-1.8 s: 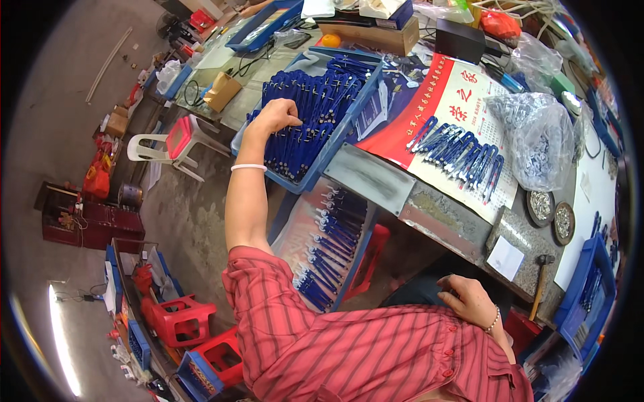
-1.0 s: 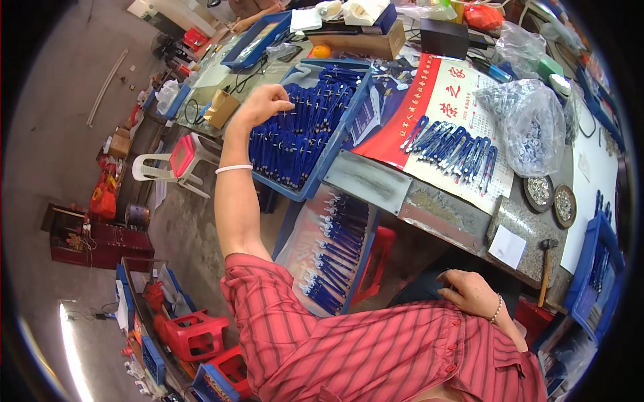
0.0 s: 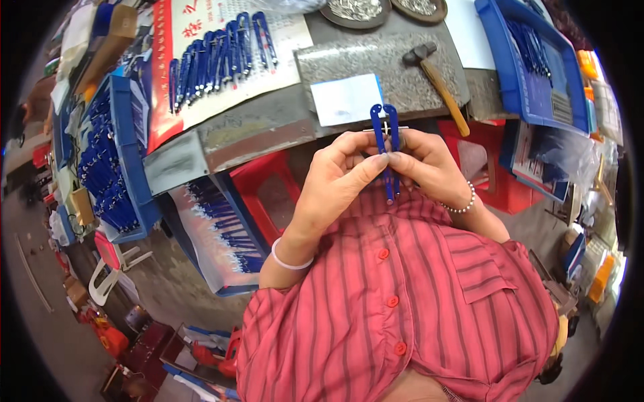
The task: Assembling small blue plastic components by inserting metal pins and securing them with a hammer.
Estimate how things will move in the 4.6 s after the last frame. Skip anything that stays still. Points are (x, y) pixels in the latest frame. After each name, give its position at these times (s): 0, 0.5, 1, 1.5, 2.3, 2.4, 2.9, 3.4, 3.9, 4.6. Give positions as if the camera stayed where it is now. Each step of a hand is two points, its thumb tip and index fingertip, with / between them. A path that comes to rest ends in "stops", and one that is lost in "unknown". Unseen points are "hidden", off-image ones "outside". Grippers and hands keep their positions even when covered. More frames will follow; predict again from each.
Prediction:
left hand: (382, 158)/(382, 134) (389, 149)/(387, 140) (383, 143)/(383, 137) (377, 147)/(378, 138) (379, 143)/(378, 134) (379, 147)/(378, 138) (377, 149)/(378, 141) (380, 144)/(380, 138) (381, 143)/(382, 136) (383, 140)/(383, 142)
right hand: (388, 156)/(378, 151) (392, 167)/(391, 157) (388, 160)/(388, 153) (385, 154)/(385, 155) (388, 149)/(387, 148) (387, 152)/(387, 152) (386, 154)/(388, 156) (386, 153)/(389, 155) (389, 153)/(393, 154) (386, 152)/(397, 158)

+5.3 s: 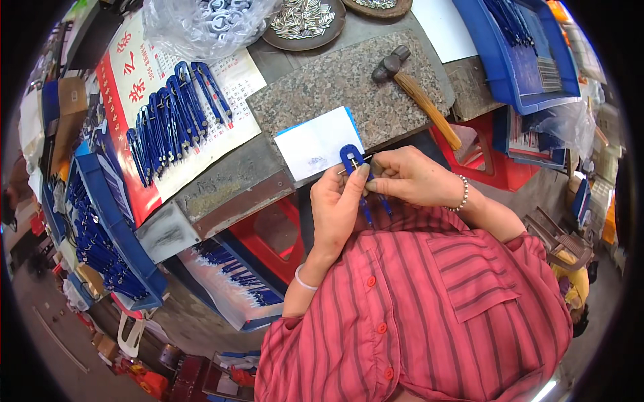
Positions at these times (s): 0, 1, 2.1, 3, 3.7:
small metal pin: hidden hidden hidden outside (402, 4)
right hand: (372, 188)/(382, 183) (409, 3)/outside outside outside (411, 5)/(402, 14)

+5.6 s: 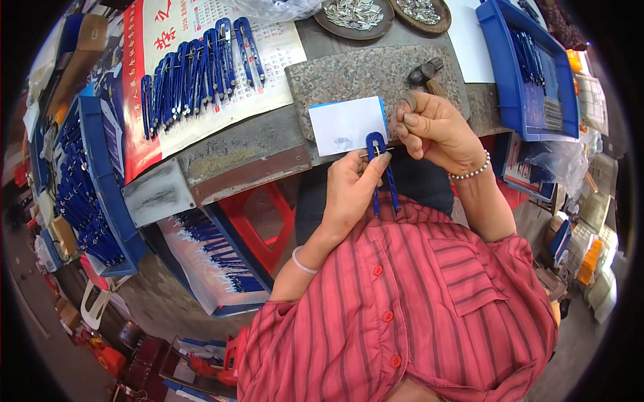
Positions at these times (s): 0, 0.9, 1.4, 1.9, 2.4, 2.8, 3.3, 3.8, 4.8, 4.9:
right hand: (405, 114)/(400, 115) (388, 148)/(388, 138) (387, 142)/(390, 133) (388, 140)/(388, 133) (397, 142)/(392, 127) (411, 151)/(409, 133) (384, 140)/(388, 136) (395, 199)/(400, 194) (388, 142)/(392, 133) (387, 141)/(391, 132)

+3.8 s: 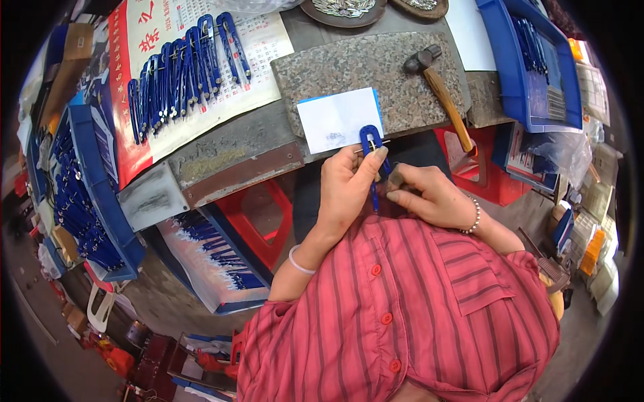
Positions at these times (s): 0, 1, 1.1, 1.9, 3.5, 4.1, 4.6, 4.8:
hammer with wooden handle: (442, 93) (442, 93) (442, 93) (442, 93) (419, 150) (403, 144) (403, 143) (435, 122)
right hand: (394, 196)/(398, 190) (384, 135)/(388, 126) (384, 134)/(387, 125) (382, 134)/(380, 124) (427, 170)/(424, 139) (423, 167)/(413, 136) (422, 165)/(412, 130) (444, 145)/(441, 111)

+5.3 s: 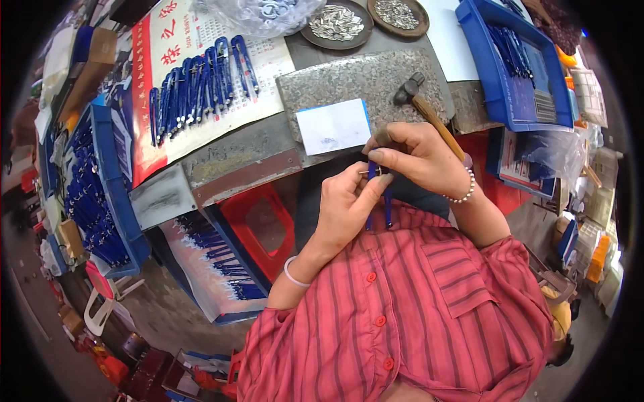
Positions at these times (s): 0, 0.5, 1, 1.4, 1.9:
blue drawing compass: (378, 189) (359, 169) (149, 118) (164, 102) (135, 132)
left hand: (385, 179)/(379, 176) (360, 165)/(359, 158) (150, 105)/(156, 110) (164, 87)/(158, 92) (126, 148)/(124, 146)
right hand: (377, 155)/(372, 150) (374, 128)/(356, 121) (396, 116)/(392, 112) (391, 115)/(389, 114) (390, 110)/(388, 110)

